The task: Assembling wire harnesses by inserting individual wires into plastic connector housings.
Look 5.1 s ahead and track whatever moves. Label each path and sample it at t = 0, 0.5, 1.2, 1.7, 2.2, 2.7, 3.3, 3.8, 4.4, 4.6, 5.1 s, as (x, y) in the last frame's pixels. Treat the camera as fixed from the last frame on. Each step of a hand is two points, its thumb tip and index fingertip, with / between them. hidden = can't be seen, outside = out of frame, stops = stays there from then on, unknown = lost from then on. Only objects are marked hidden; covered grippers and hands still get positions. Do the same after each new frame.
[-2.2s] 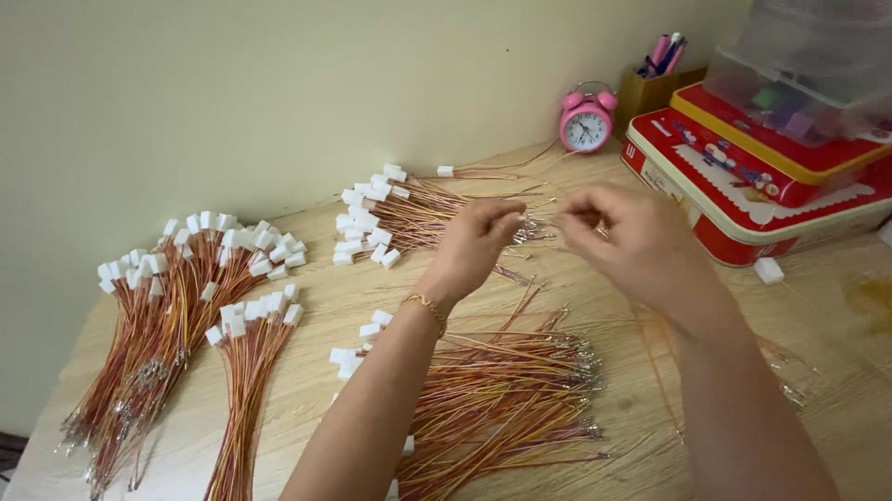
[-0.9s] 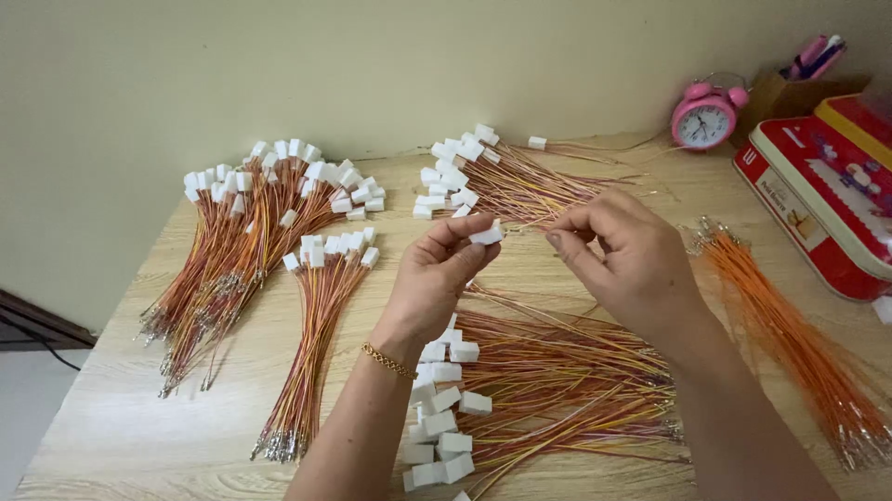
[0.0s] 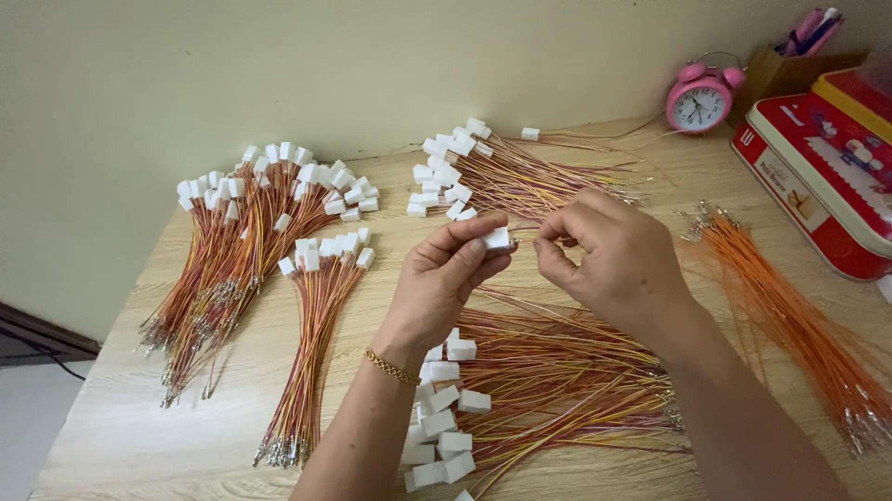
white connector with wires: (495, 239) (499, 244) (496, 244) (505, 249) (431, 234) (450, 312) (438, 325) (438, 325) (438, 325) (438, 325) hidden
left hand: (480, 244)/(494, 222) (485, 249)/(493, 228) (483, 244)/(490, 221) (495, 253)/(501, 231) (414, 239)/(419, 211) (430, 313)/(442, 290) (423, 236)/(430, 209) (422, 233)/(426, 207) (436, 216)/(442, 206) (440, 198)/(453, 174) (451, 165)/(449, 145)
right hand: (546, 241)/(550, 239) (543, 246)/(546, 254) (537, 249)/(541, 256) (526, 257)/(541, 260) (631, 231)/(626, 230) (725, 240)/(714, 228) (698, 247)/(702, 240) (625, 260)/(639, 264) (663, 252)/(654, 236) (689, 220)/(678, 217) (830, 152)/(831, 149)

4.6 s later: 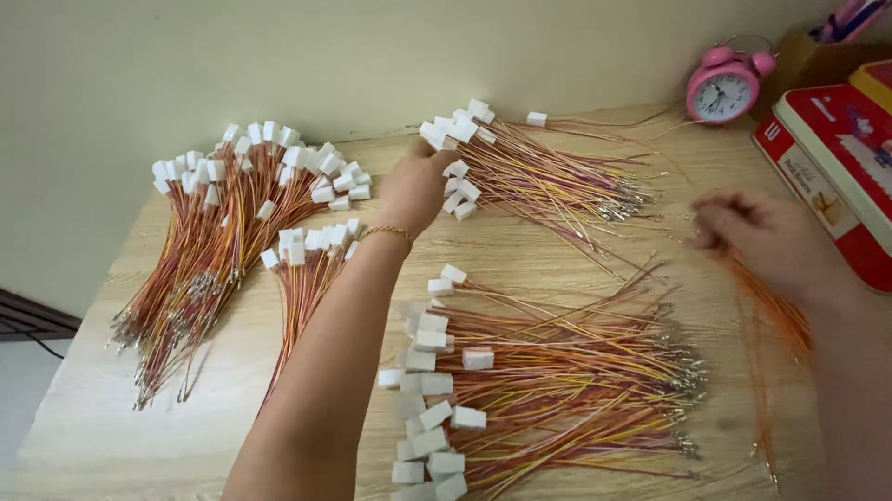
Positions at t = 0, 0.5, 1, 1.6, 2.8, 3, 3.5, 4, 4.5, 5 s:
white connector with wires: hidden (445, 136) (402, 27) (441, 169) (488, 214) (490, 218) (497, 219) (494, 220) (503, 229) (507, 233)
orange wire: hidden hidden hidden (775, 131) (535, 234) (537, 233) (537, 231) (532, 229) (536, 238) (534, 242)
left hand: (442, 182)/(457, 156) (455, 145)/(453, 123) (398, 38)/(379, 19) (430, 199)/(421, 162) (469, 217)/(481, 187) (472, 221)/(483, 190) (480, 224)/(491, 196) (478, 224)/(488, 196) (488, 232)/(499, 205) (495, 236)/(502, 208)
right hand: (710, 216)/(699, 211) (875, 145)/(876, 142) outside/(884, 134) (811, 137)/(801, 133) (560, 227)/(554, 228) (564, 223)/(561, 229) (560, 228)/(559, 243) (551, 235)/(549, 240) (548, 238)/(551, 250) (537, 244)/(543, 250)

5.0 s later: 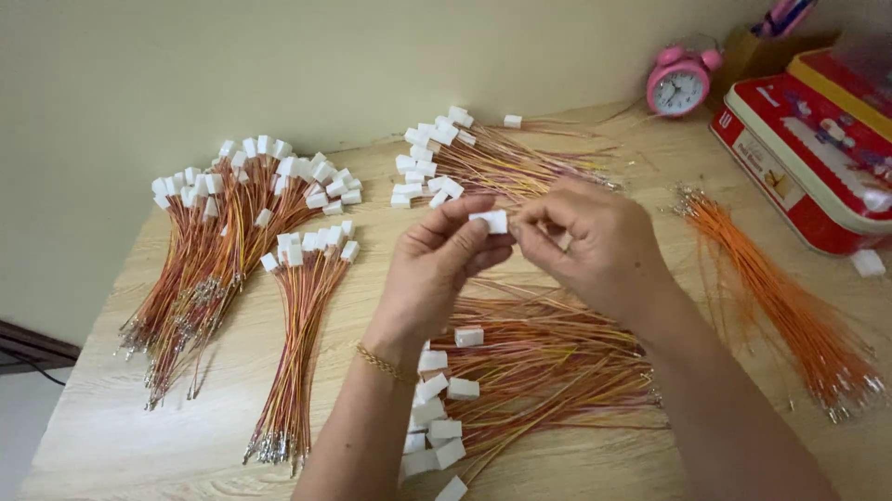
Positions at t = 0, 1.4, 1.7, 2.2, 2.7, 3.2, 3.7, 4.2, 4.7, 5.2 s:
white connector with wires: hidden hidden (452, 153) (403, 120) (438, 197) (461, 212) (456, 214) (460, 220) (469, 226) (469, 226)
orange wire: hidden hidden hidden (863, 41) (490, 202) (489, 211) (490, 215) (492, 223) stops
left hand: (478, 226)/(483, 201) (439, 209)/(443, 193) (456, 164)/(445, 149) (410, 138)/(391, 105) (418, 203)/(427, 181) (442, 218)/(451, 193) (436, 216)/(449, 195) (438, 218)/(456, 198) (450, 222)/(462, 204) (452, 225)/(462, 207)
right hand: (516, 226)/(521, 232) (732, 207)/(746, 221) (732, 203)/(755, 215) (862, 35)/(866, 23) (507, 209)/(503, 202) (505, 214)/(498, 208) (509, 219)/(508, 221) (511, 226)/(510, 227) (505, 229)/(505, 238) (494, 232)/(500, 237)

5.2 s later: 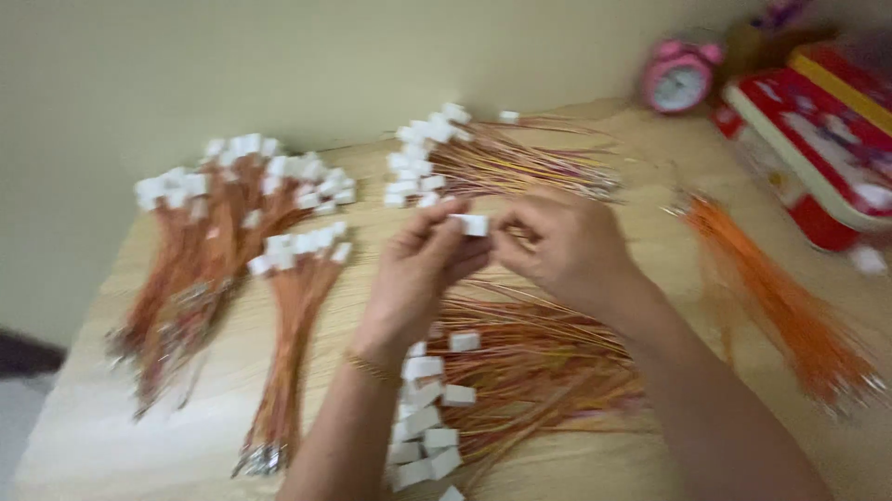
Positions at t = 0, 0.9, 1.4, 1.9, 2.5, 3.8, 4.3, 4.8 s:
white connector with wires: hidden hidden hidden hidden (418, 177) (459, 226) (434, 227) hidden
orange wire: hidden hidden hidden hidden (517, 182) (485, 230) (493, 229) hidden
left hand: (454, 225)/(463, 206) (420, 245)/(416, 230) (411, 190)/(420, 174) (415, 191)/(420, 179) (419, 189)/(415, 156) (445, 228)/(457, 207) (420, 230)/(430, 211) (389, 212)/(389, 204)
right hand: (498, 232)/(503, 237) (686, 193)/(701, 201) unknown

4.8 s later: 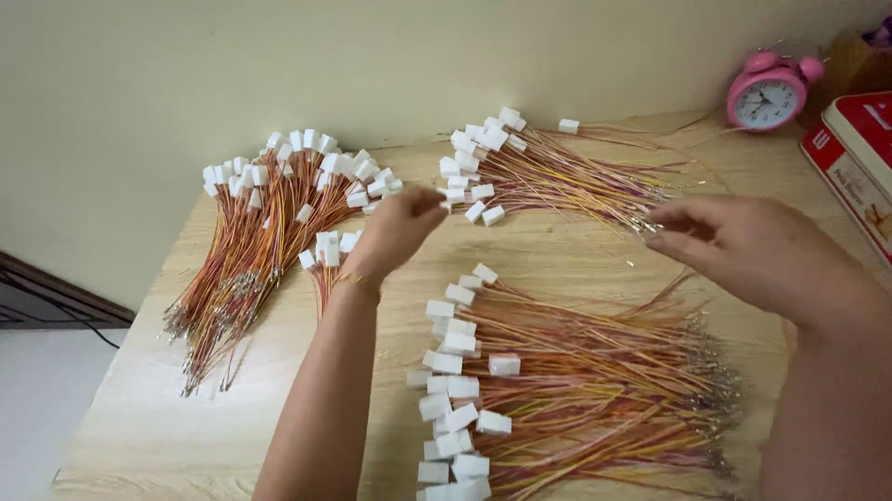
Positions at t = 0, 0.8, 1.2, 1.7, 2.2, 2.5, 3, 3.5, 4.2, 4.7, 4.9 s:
white connector with wires: hidden (488, 85) (420, 44) (483, 194) (519, 214) (520, 214) (523, 220) (530, 226) (531, 235) (445, 264) hidden
orange wire: hidden hidden hidden (854, 119) (569, 223) (569, 225) (568, 232) (564, 236) (559, 244) (569, 269) hidden
left hand: (444, 212)/(444, 203) (489, 98)/(486, 81) (438, 59)/(412, 24) (474, 208)/(479, 174) (502, 216)/(518, 191) (504, 215)/(521, 191) (508, 220)/(524, 195) (518, 227)/(530, 200) (518, 236)/(530, 211) (443, 266)/(451, 259) (456, 255)/(461, 247)
right hand: (663, 242)/(668, 234) (824, 237)/(826, 235) (793, 242)/(808, 252) (872, 145)/(883, 132) (592, 231)/(591, 223) (595, 233)/(599, 231) (594, 234)/(600, 230) (585, 234)/(579, 226) (572, 255)/(570, 235) (638, 276)/(643, 276) (682, 253)/(692, 244)

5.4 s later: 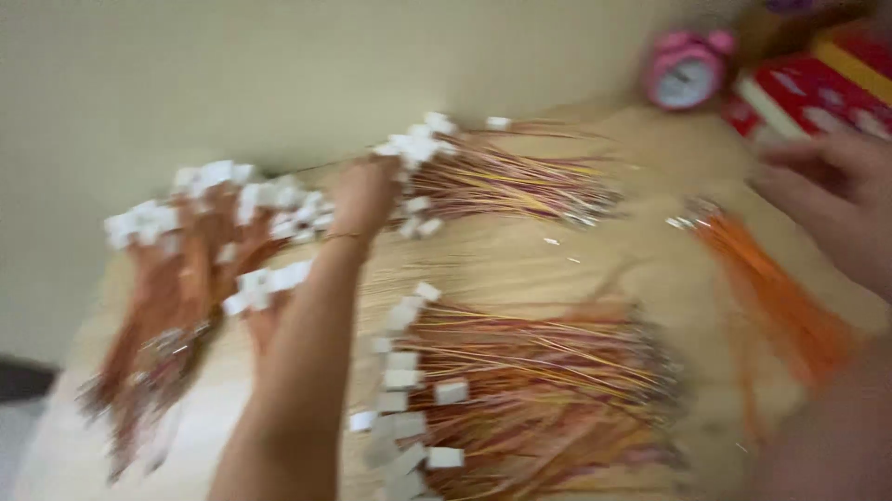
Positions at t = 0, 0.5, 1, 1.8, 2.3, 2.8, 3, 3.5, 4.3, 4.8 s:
white connector with wires: hidden (381, 73) (362, 90) (413, 239) (429, 246) (428, 254) (426, 256) (431, 249) (434, 252) (441, 259)
left hand: (389, 184)/(394, 170) (369, 82)/(370, 61) (359, 105)/(348, 75) (384, 245)/(407, 227) (410, 261)/(415, 228) (406, 260)/(414, 230) (406, 258)/(415, 230) (412, 258)/(426, 229) (415, 261)/(425, 230) (420, 264)/(432, 236)
right hand: (758, 181)/(769, 160) (712, 218)/(718, 219) (722, 207)/(731, 224) (499, 251)/(497, 236) (500, 260)/(495, 251) (500, 263)/(501, 261) (502, 266)/(505, 263) (501, 260)/(507, 264) (499, 264)/(502, 263) (499, 256)/(502, 260)

